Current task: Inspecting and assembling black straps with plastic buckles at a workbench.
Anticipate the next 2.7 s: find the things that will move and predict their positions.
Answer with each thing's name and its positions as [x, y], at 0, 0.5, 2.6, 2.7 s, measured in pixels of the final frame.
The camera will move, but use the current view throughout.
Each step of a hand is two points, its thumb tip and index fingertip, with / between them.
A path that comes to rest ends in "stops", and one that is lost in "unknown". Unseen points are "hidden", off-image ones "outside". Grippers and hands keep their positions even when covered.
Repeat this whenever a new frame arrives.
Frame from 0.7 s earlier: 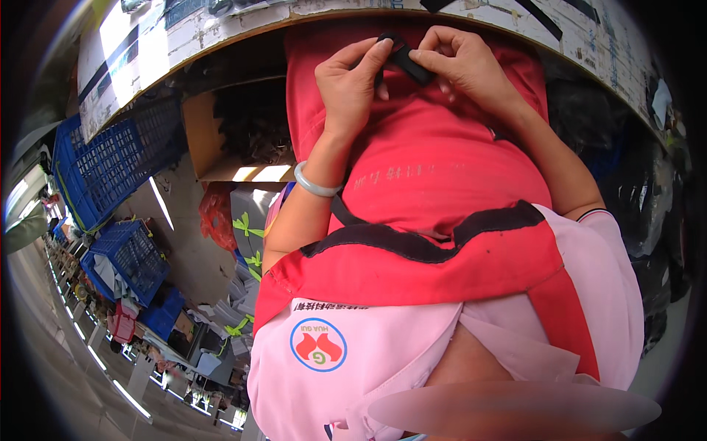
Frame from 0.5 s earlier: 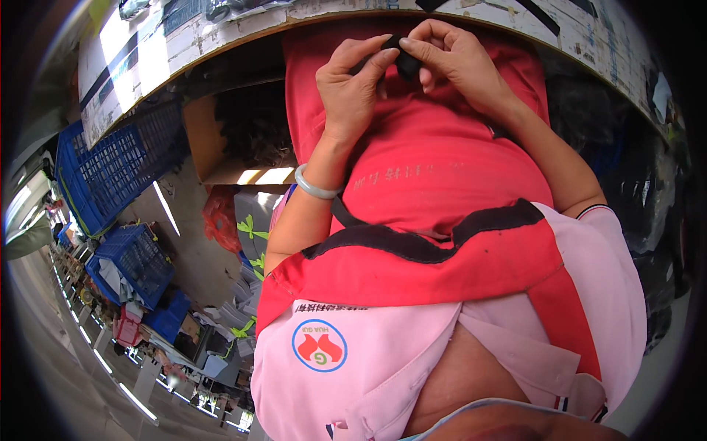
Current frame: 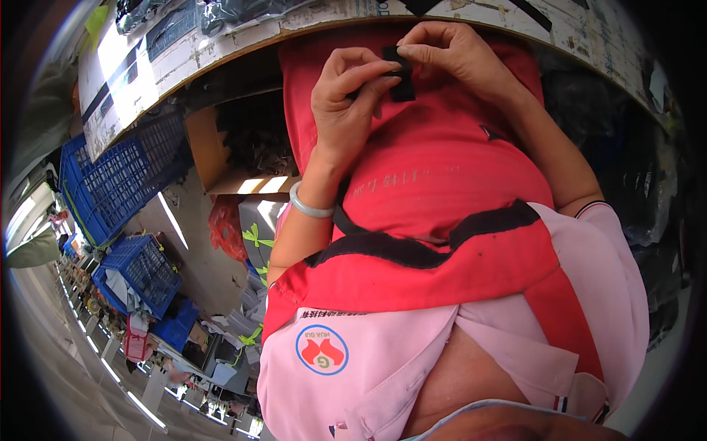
black strap with plastic buckle: [399, 75] [254, 151] hidden hidden
black webbing strap: [532, 13] hidden [419, 91] [419, 88]
left hand: [392, 80]/[394, 66] [233, 144]/[232, 135] [369, 60]/[382, 52] [372, 62]/[382, 50]
right hand: [405, 51]/[404, 49] outside [394, 48]/[385, 52] [394, 48]/[386, 52]

